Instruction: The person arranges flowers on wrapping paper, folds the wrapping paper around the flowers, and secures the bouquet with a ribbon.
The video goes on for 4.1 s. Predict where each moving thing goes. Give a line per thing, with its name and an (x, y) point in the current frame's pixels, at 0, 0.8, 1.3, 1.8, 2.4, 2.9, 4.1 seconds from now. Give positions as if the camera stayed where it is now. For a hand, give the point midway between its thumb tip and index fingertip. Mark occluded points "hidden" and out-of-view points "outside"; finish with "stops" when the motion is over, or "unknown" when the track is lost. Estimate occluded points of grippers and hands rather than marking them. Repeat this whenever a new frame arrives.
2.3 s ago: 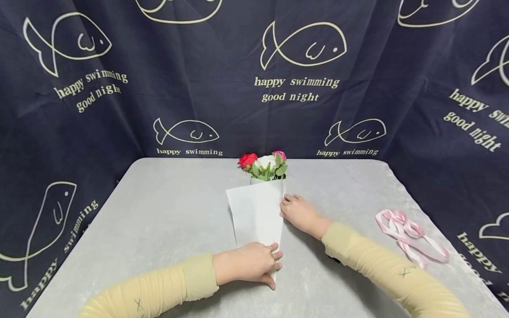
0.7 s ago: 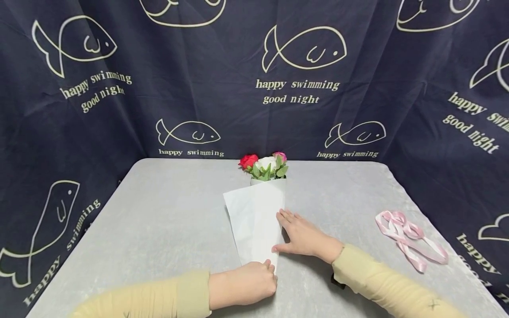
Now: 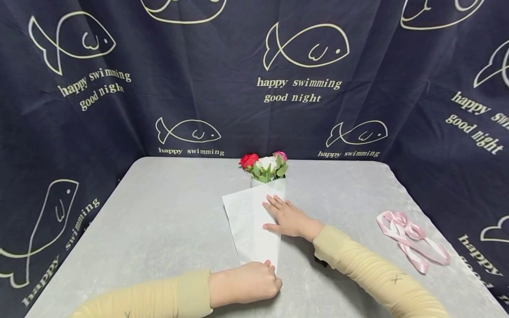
rose bouquet in white wrapping paper: (262, 210) (262, 211) (263, 212) (252, 208) (223, 203) (210, 203) (209, 206)
left hand: (276, 285) (278, 288) (280, 282) (271, 286) (240, 276) (222, 276) (216, 278)
right hand: (268, 215) (288, 213) (282, 218) (271, 216) (242, 209) (229, 209) (222, 258)

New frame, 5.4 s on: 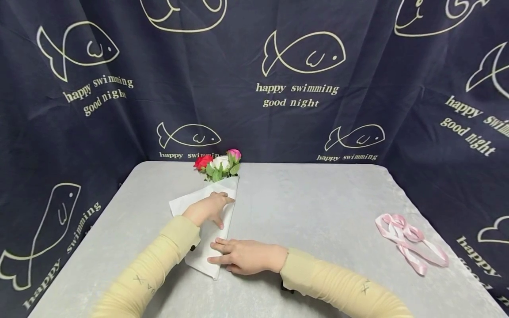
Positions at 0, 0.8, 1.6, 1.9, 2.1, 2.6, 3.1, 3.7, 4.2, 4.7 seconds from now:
pink satin ribbon: (407, 238) (407, 238) (407, 238) (407, 238) (407, 238) (407, 238) (407, 238) (401, 239) (398, 239) (381, 235)
right hand: (222, 266) (249, 244) (314, 211) (338, 207) (353, 208) (380, 216) (388, 224) (390, 229) (389, 228) (370, 210)

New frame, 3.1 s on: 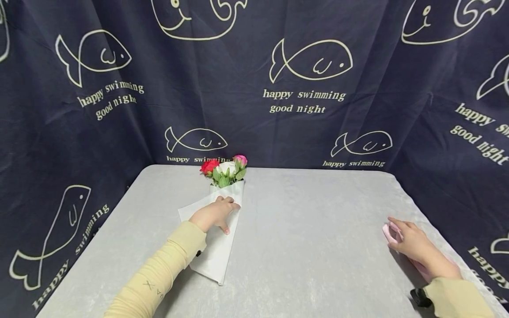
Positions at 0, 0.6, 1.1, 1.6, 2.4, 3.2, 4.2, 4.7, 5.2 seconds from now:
pink satin ribbon: (412, 247) (409, 248) (406, 248) (387, 243) (342, 227) (307, 231) (282, 225) stops
left hand: (239, 222) (240, 220) (243, 215) (244, 214) (249, 201) (261, 193) (256, 209) (243, 208) (229, 208)
right hand: (395, 232) (398, 238) (396, 236) (377, 217) (327, 190) (287, 199) (282, 213) (296, 211) (313, 207)

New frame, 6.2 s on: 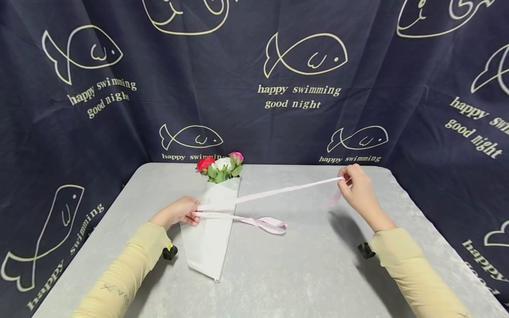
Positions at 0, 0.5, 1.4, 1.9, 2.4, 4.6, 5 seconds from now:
pink satin ribbon: (251, 197) (255, 198) (258, 212) (260, 211) (260, 213) (257, 219) (256, 220)
left hand: (204, 212) (194, 213) (199, 208) (196, 208) (182, 210) (155, 216) (174, 205)
right hand: (348, 179) (365, 177) (345, 212) (344, 217) (361, 220) (367, 222) (357, 214)

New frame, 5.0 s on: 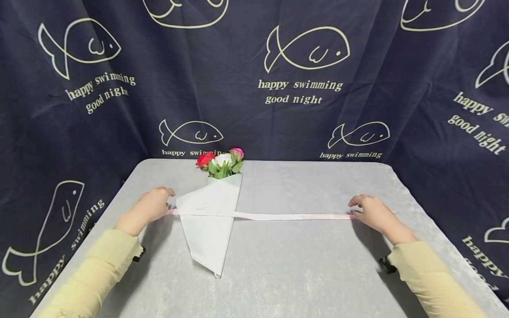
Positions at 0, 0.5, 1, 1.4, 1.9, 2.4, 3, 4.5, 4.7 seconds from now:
pink satin ribbon: (258, 216) (258, 216) (258, 216) (258, 216) (258, 216) (258, 216) (258, 216) (238, 218) (238, 218)
left hand: (174, 202) (211, 216) (228, 237) (229, 236) (226, 239) (223, 241) (221, 242) (221, 238) (221, 235)
right hand: (358, 211) (329, 203) (282, 197) (256, 198) (244, 199) (239, 203) (234, 205) (229, 200) (229, 200)

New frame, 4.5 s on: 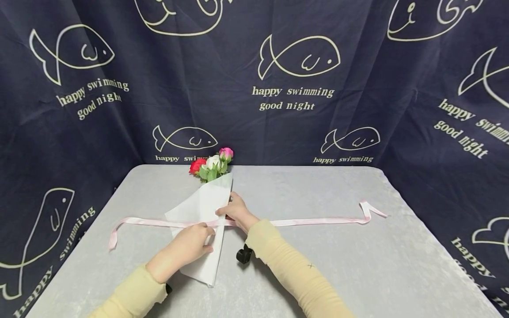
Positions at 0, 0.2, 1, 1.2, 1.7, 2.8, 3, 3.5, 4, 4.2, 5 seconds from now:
rose bouquet in white wrapping paper: (206, 212) (206, 212) (209, 204) (211, 200) (220, 181) (241, 148) (246, 144) (263, 150) (271, 156) stops
pink satin ribbon: (235, 223) (234, 223) (237, 222) (240, 223) (250, 223) (252, 238) (253, 235) (221, 223) stops
left hand: (217, 244) (216, 241) (217, 224) (215, 226) (213, 227) (210, 222) (211, 220) (217, 198) (241, 186) (264, 189) (281, 184)
right hand: (224, 205) (224, 205) (226, 199) (229, 194) (236, 178) (257, 147) (263, 144) (282, 149) (287, 155) stops

